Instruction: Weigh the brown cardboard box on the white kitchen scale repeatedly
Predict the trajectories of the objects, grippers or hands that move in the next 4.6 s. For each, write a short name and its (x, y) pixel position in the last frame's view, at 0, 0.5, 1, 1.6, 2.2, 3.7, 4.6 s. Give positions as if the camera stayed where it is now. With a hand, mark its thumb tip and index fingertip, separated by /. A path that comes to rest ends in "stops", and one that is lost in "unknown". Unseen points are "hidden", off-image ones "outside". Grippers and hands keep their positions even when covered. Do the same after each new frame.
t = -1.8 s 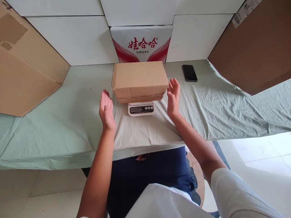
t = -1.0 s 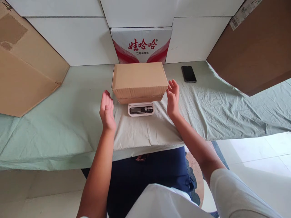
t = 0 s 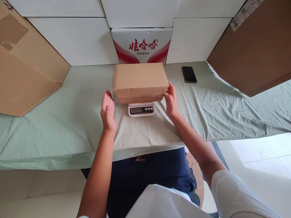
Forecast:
small brown cardboard box: (140, 83) (140, 83) (140, 83) (140, 83) (140, 83) (139, 60) (138, 69)
left hand: (107, 106)/(107, 91) (108, 106)/(108, 91) (114, 106)/(112, 91) (117, 106)/(114, 91) (117, 106)/(114, 91) (122, 76)/(119, 65) (120, 77)/(121, 73)

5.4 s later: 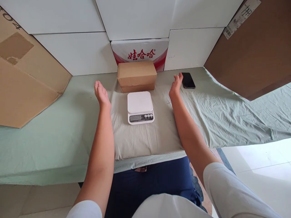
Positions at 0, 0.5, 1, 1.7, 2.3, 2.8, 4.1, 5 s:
small brown cardboard box: (137, 76) (137, 76) (137, 76) (134, 73) (137, 90) stops
left hand: (96, 84)/(95, 81) (116, 84)/(119, 79) (118, 84)/(122, 82) (109, 96)/(114, 82) (108, 112)/(115, 98) (108, 113)/(115, 99) (110, 113)/(116, 99) (105, 113)/(113, 97)
right hand: (175, 76)/(179, 72) (158, 79)/(158, 76) (151, 82)/(151, 76) (153, 88)/(156, 72) (155, 107)/(159, 92) (156, 107)/(160, 92) (158, 106)/(158, 92) (162, 103)/(164, 89)

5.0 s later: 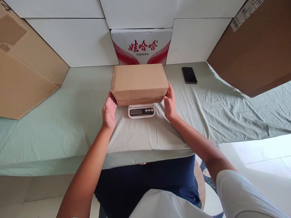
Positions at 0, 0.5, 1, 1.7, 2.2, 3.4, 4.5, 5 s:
small brown cardboard box: (139, 84) (139, 84) (139, 85) (139, 84) (139, 84) (138, 71) (138, 70) (136, 62)
left hand: (105, 105)/(113, 90) (103, 106)/(114, 90) (103, 106)/(113, 89) (104, 107)/(115, 90) (107, 105)/(118, 89) (92, 75)/(107, 71) (110, 74)/(121, 71) (107, 71)/(115, 65)
right hand: (163, 97)/(166, 83) (163, 98)/(162, 83) (162, 98)/(161, 85) (162, 98)/(160, 85) (158, 98)/(159, 83) (164, 67)/(165, 60) (160, 70)/(152, 67) (159, 63)/(152, 57)

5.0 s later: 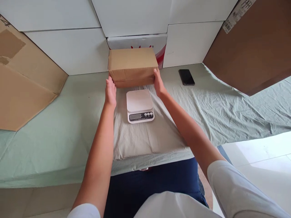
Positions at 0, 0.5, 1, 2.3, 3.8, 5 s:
small brown cardboard box: (133, 67) (137, 85) (138, 89) stops
left hand: (104, 77)/(113, 71) (107, 117)/(113, 93) (111, 115)/(114, 95) (109, 115)/(109, 95) (104, 110)/(107, 94) (105, 110)/(110, 93)
right hand: (156, 68)/(149, 61) (162, 98)/(162, 81) (159, 99)/(160, 84) (167, 95)/(168, 80) (170, 90)/(169, 84) (168, 92)/(166, 85)

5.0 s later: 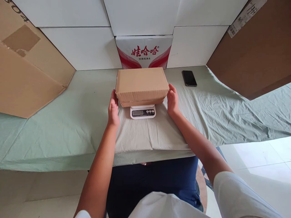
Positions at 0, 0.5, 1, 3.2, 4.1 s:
small brown cardboard box: (142, 87) (142, 87) (142, 87) (140, 73) (141, 74)
left hand: (111, 104)/(116, 90) (114, 105)/(121, 92) (115, 105)/(122, 93) (113, 77)/(125, 74) (118, 77)/(125, 75)
right hand: (170, 91)/(169, 85) (167, 93)/(164, 86) (165, 95)/(162, 86) (160, 75)/(159, 73) (158, 75)/(156, 73)

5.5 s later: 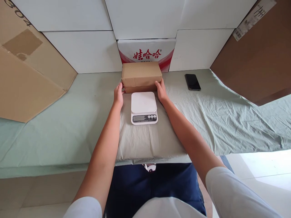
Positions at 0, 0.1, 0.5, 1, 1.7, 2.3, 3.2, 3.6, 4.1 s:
small brown cardboard box: (141, 77) (141, 76) (138, 72) (143, 90) stops
left hand: (120, 81)/(126, 81) (121, 81)/(126, 82) (115, 81)/(123, 79) (119, 113)/(122, 99) (122, 109)/(125, 97) (123, 109)/(125, 97) (121, 109)/(123, 97) (120, 109)/(123, 97) (113, 108)/(114, 95)
right hand: (156, 79)/(155, 76) (156, 79)/(155, 76) (154, 80)/(156, 69) (161, 107)/(165, 91) (161, 106)/(165, 90) (161, 105)/(166, 89) (163, 105)/(165, 90) (163, 106)/(166, 90) (168, 103)/(173, 89)

